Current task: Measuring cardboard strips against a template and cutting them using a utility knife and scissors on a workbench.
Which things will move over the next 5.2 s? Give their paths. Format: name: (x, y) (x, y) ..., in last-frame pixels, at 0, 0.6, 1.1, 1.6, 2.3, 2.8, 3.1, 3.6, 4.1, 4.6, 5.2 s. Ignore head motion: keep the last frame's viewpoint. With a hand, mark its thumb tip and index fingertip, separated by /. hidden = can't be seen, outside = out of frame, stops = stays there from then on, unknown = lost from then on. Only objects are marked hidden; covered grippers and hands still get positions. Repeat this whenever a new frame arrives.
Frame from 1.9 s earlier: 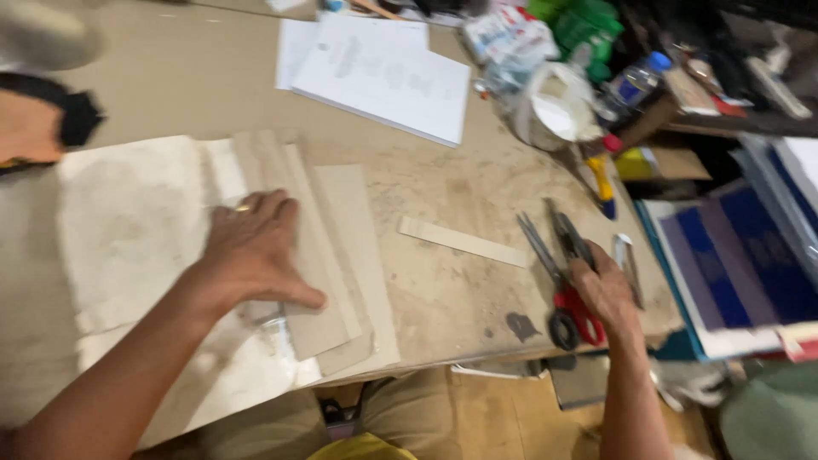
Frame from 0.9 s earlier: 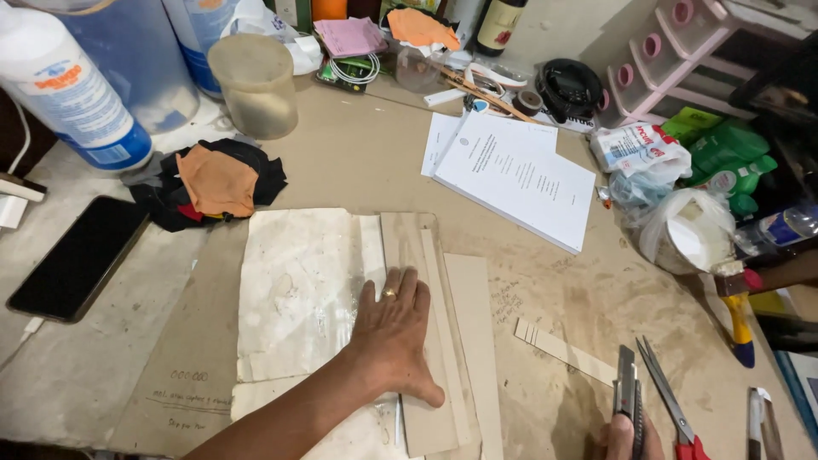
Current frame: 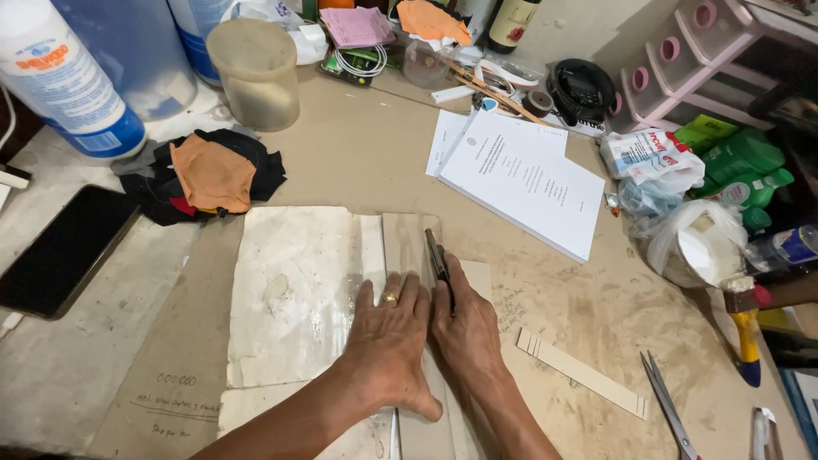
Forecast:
black utility knife: (438, 262) (432, 254) (442, 300) (465, 446) outside (445, 278) (436, 264) (432, 258) (450, 359) outside (459, 317)
right hand: (441, 287)/(448, 252) (438, 278)/(440, 249) (448, 320)/(440, 288) outside/(474, 428) outside (450, 307)/(452, 270) (441, 291)/(446, 256) (436, 281)/(435, 248) (456, 394)/(457, 347) outside (463, 352)/(470, 306)

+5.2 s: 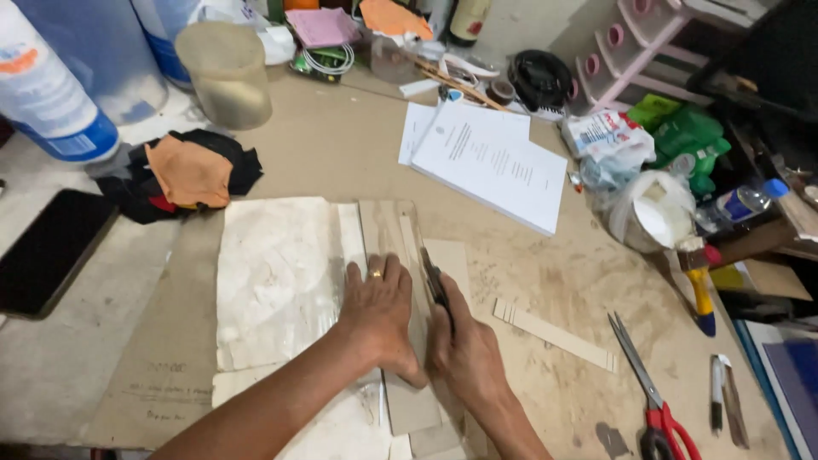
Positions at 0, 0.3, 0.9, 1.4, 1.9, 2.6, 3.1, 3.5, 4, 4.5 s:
black utility knife: (436, 285) (411, 240) (411, 245) (442, 377) outside (418, 246) (407, 234) (420, 289) (461, 457) (501, 394)
right hand: (441, 316)/(446, 275) (416, 265)/(420, 235) (421, 263)/(408, 246) (444, 415)/(446, 363) outside (427, 271)/(427, 238) (413, 252)/(413, 227) (424, 311)/(420, 280) outside/(474, 445) (501, 419)/(502, 371)

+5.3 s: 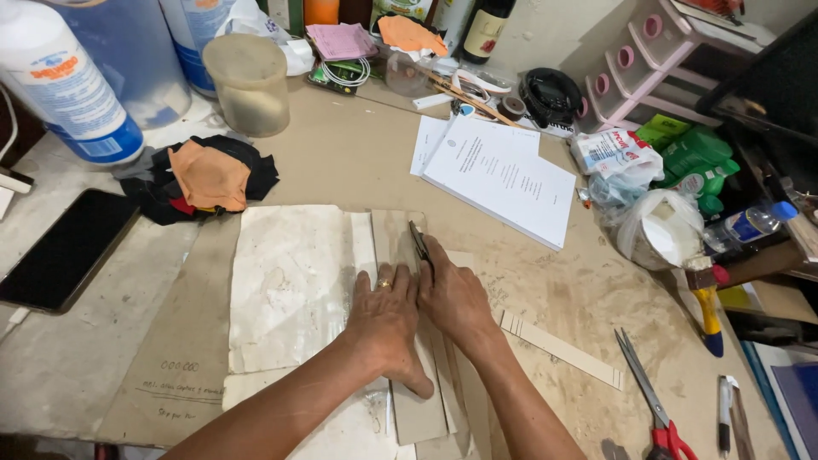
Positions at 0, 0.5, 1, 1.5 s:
black utility knife: (419, 244) (440, 283) (483, 374) (518, 398)
long narrow cardboard strip: (438, 342) (438, 342) (446, 339) (457, 351)
left hand: (426, 395)/(415, 280) (425, 400)/(412, 282) (430, 400)/(414, 278) (439, 395)/(430, 318)
right hand: (424, 262)/(425, 236) (452, 309)/(435, 267) (451, 418)/(499, 358) (477, 429)/(510, 380)

